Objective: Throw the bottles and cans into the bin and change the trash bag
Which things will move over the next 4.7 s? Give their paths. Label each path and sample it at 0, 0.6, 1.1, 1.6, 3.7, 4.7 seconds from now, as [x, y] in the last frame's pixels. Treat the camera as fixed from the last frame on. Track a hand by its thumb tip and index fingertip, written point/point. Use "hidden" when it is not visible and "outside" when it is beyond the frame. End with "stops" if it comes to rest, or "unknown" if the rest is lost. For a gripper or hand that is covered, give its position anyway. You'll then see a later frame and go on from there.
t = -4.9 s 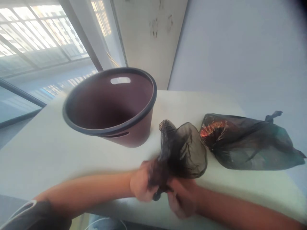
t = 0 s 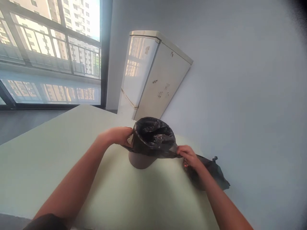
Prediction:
thin black bin liner: [153, 137] [150, 140] [153, 145] [153, 142] [147, 137] [147, 137]
black trash bag with knotted handles: [211, 172] [211, 172] [211, 172] [211, 172] [212, 173] [204, 170]
right hand: [178, 152]/[180, 157] [183, 141]/[178, 142] unknown

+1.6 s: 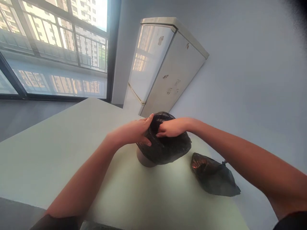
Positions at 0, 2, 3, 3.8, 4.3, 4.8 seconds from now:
mauve plastic waste bin: [157, 144] [157, 144] [157, 144] [157, 144] [157, 144] [178, 150]
thin black bin liner: [164, 141] [157, 135] [157, 135] [157, 135] [157, 135] [178, 143]
black trash bag with knotted handles: [214, 175] [213, 173] [200, 166] [198, 169] [197, 169] [209, 194]
right hand: [155, 140]/[165, 138] [241, 173]/[239, 175] [208, 174]/[206, 168] [209, 169]/[201, 165] [207, 173]/[201, 163] [230, 195]/[212, 188]

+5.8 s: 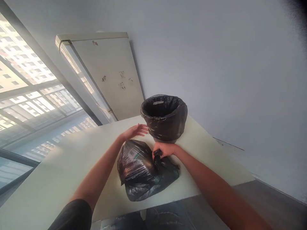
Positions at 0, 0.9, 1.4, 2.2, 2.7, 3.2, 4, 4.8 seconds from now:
black trash bag with knotted handles: [145, 170] [127, 138] [127, 137] [130, 139] [120, 142] [125, 138] [125, 140] [125, 144]
left hand: [138, 123]/[145, 127] [112, 144]/[115, 137] [106, 140]/[110, 141] [123, 149]/[124, 147] [96, 139]/[97, 139] [106, 140]/[106, 140] [105, 140]/[106, 137] [101, 140]/[100, 135]
right hand: [157, 165]/[154, 162] [125, 146]/[127, 138] [126, 145]/[131, 142] [128, 141]/[132, 139] [129, 147]/[127, 145] [131, 149]/[128, 151] [122, 156]/[122, 150] [122, 167]/[112, 163]

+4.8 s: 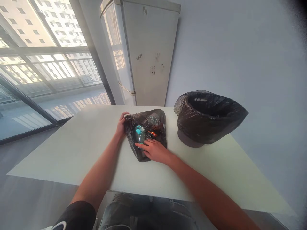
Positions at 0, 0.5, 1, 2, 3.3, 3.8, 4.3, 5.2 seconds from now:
black trash bag with knotted handles: [148, 130] [148, 131] [146, 132] [145, 138] [149, 135] [149, 138] [143, 145] [143, 145]
clear plastic bottle with teal cap: [141, 146] [150, 138] [147, 149] [91, 114] stops
clear plastic bottle with teal cap: [141, 133] [141, 133] [141, 133] [141, 133] [147, 143] [151, 142] [119, 140] [67, 135]
orange soda can: [153, 134] hidden hidden hidden hidden hidden hidden [161, 135]
left hand: [129, 119]/[128, 114] [129, 121]/[131, 117] [122, 128]/[124, 121] [101, 117]/[90, 115] [145, 149]/[145, 140] [136, 146]/[135, 145] [142, 154]/[132, 139] [80, 137]/[58, 138]
right hand: [144, 151]/[137, 144] [164, 136]/[165, 130] [167, 130]/[164, 130] [149, 142]/[149, 147] [149, 144]/[147, 133] [148, 147]/[148, 133] unknown

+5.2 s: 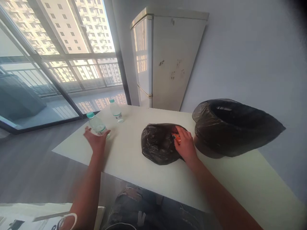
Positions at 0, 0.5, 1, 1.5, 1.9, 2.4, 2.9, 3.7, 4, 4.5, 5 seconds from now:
black trash bag with knotted handles: [162, 143] [162, 143] [162, 143] [162, 143] [162, 143] [176, 145] [163, 142] [162, 141] [162, 141] [161, 145] [159, 150]
orange soda can: [177, 139] [179, 136] [170, 138] [131, 119] [135, 119] stops
orange soda can: hidden hidden hidden hidden hidden hidden [176, 136] [128, 133] [124, 135] stops
left hand: [106, 129]/[92, 127] [166, 139]/[169, 136] [170, 145]/[166, 129] [137, 123]/[131, 118] [137, 121]/[131, 116] [162, 137]/[163, 133] [153, 131]/[152, 128] [133, 136]/[127, 132] [126, 136]/[119, 134] unknown
right hand: [177, 139]/[174, 128] [177, 139]/[180, 130] [169, 142]/[174, 127] [166, 144]/[165, 145] [170, 142]/[165, 142] [167, 148]/[165, 135] [177, 136]/[179, 128] [170, 138]/[170, 139] [177, 135]/[183, 129] [181, 134]/[175, 136] [180, 134]/[181, 134]

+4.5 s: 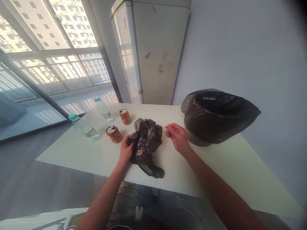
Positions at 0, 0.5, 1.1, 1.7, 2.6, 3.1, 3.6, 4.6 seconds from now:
black trash bag with knotted handles: [152, 141] [150, 146] [161, 155] [153, 157] [155, 153] [152, 152] [155, 151] [152, 161]
right hand: [169, 128]/[165, 130] [169, 128]/[170, 128] [170, 152]/[171, 160] [179, 143]/[182, 148] [183, 159]/[179, 147] [176, 149]/[175, 139] [177, 149]/[176, 139] [192, 216]/[184, 190]

